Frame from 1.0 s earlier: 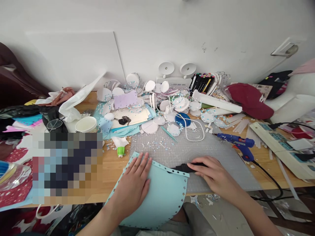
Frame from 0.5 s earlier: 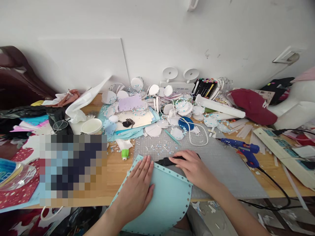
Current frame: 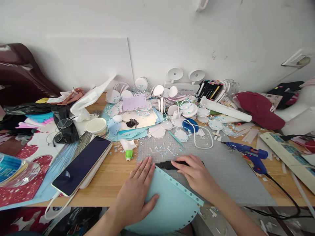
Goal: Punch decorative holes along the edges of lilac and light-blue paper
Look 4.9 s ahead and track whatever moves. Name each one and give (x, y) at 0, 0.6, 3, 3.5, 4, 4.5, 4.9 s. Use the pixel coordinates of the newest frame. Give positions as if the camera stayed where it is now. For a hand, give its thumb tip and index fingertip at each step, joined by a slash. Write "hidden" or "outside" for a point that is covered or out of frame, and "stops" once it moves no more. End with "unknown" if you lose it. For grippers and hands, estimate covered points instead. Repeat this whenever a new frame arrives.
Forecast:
light-blue paper sheet with star holes: (165, 202) (165, 201) outside (181, 227) (163, 184) (160, 179) (159, 183)
black long-handled knife: (180, 165) (171, 156) (223, 164) stops
small green craft punch: (129, 155) (129, 155) (126, 159) (125, 156) (175, 135) (171, 145) (168, 151)
left hand: (157, 194)/(158, 165) (156, 194)/(158, 167) outside (174, 233)/(164, 227) (164, 162)/(156, 172) (156, 158)/(149, 166) (156, 158)/(151, 166)
right hand: (181, 168)/(171, 163) (174, 160)/(167, 152) (129, 163)/(128, 157) (124, 160)/(123, 156) (172, 137)/(173, 134) (167, 151)/(166, 145) (165, 157)/(163, 148)

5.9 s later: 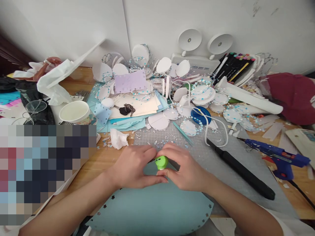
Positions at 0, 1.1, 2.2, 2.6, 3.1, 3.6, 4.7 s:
light-blue paper sheet with star holes: (155, 205) (154, 204) (152, 199) (152, 201) (150, 202) (151, 200) (154, 198)
small green craft punch: (161, 162) (162, 161) (166, 157) (164, 160) (161, 160) (166, 158) (175, 139)
left hand: (166, 182)/(151, 166) (156, 181)/(154, 163) (152, 155)/(149, 161) (160, 173)/(159, 157) (162, 174)/(155, 162) (152, 158)/(153, 160) (158, 159)/(158, 167)
right hand: (160, 169)/(158, 163) (160, 170)/(157, 162) (162, 168)/(160, 155) (162, 167)/(160, 160) (160, 164)/(157, 161) (162, 164)/(160, 156) (173, 142)/(166, 142)

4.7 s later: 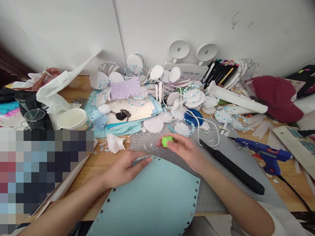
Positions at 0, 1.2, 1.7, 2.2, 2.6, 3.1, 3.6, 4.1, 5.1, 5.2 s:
light-blue paper sheet with star holes: (149, 198) (158, 200) (158, 210) outside (171, 202) (169, 196) (173, 196) (172, 197) (169, 201) (169, 201)
small green craft punch: (167, 141) (164, 163) (147, 150) (136, 142) (146, 150) (148, 153) (151, 156) (150, 161) (150, 165) (150, 164)
left hand: (152, 160)/(153, 168) (148, 170)/(156, 154) (148, 158)/(149, 146) (140, 147)/(136, 139) (144, 155)/(147, 143) (149, 158)/(151, 147) (150, 157)/(153, 149) (152, 169)/(154, 154) (155, 173)/(152, 169) (154, 172)/(150, 170)
right hand: (166, 143)/(160, 144) (159, 171)/(162, 170) (162, 174)/(154, 151) (267, 220)/(259, 218) (164, 160)/(172, 170) (160, 158)/(172, 166) (162, 158)/(172, 167) (161, 159)/(170, 168) (162, 162)/(169, 170) (163, 162)/(170, 170)

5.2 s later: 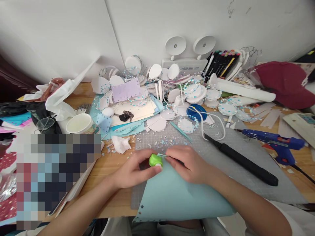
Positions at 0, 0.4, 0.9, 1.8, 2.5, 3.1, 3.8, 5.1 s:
small green craft punch: (156, 161) (156, 161) (155, 165) (154, 167) (150, 161) (152, 166) stops
left hand: (161, 169)/(157, 167) (159, 169)/(153, 168) (164, 174)/(149, 171) (163, 175)/(149, 173) (159, 169)/(148, 167) (160, 177)/(146, 172) (160, 175)/(144, 170) (160, 180)/(148, 174)
right hand: (168, 159)/(176, 166) (167, 161)/(175, 168) (168, 160)/(176, 168) (162, 178)/(158, 161) (165, 158)/(169, 162) (167, 157)/(169, 163) (166, 158)/(168, 164) (166, 163)/(169, 164)

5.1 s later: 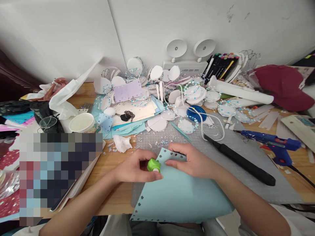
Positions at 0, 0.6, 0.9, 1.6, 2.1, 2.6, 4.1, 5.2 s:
light-blue paper sheet with star holes: (177, 193) (177, 192) (177, 193) (175, 195) (178, 188) (175, 187) (166, 192) (166, 193)
small green craft punch: (154, 166) (154, 166) (154, 167) (155, 164) (146, 140) (145, 141) (167, 149) (162, 153)
left hand: (161, 178)/(149, 172) (162, 177)/(146, 171) (163, 176)/(146, 171) (162, 173)/(148, 171) (143, 131)/(159, 146) (141, 130)/(159, 145) (158, 164)/(155, 167) (157, 163)/(157, 166)
right hand: (167, 162)/(169, 163) (167, 161)/(171, 162) (164, 168)/(168, 162) (161, 175)/(159, 154) (171, 154)/(167, 145) (173, 145)/(170, 140) (164, 155)/(158, 144) (162, 162)/(154, 148)

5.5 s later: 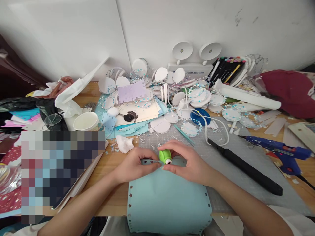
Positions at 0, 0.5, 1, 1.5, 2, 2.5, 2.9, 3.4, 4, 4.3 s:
light-blue paper sheet with star holes: (168, 198) (170, 198) (169, 197) (168, 197) (167, 200) (168, 199) (169, 201) (166, 204) stops
small green craft punch: (165, 157) (165, 157) (165, 157) (166, 161) (166, 161) (166, 163) (166, 164) (163, 164) (160, 165) (162, 162)
left hand: (160, 165)/(161, 168) (159, 163)/(161, 166) (159, 163)/(160, 166) (160, 164)/(161, 166) (159, 162)/(160, 161) (159, 161)/(160, 162) (158, 162)/(160, 163) (168, 183)/(158, 159) (166, 177)/(155, 164) (168, 182)/(153, 162)
right hand: (164, 168)/(158, 152) (164, 168)/(158, 152) (166, 167)/(158, 153) (165, 171)/(159, 156) (166, 172)/(159, 156) (165, 175)/(160, 159) (163, 175)/(163, 164) (161, 170)/(167, 167) (159, 170)/(166, 168) (160, 171)/(164, 165)

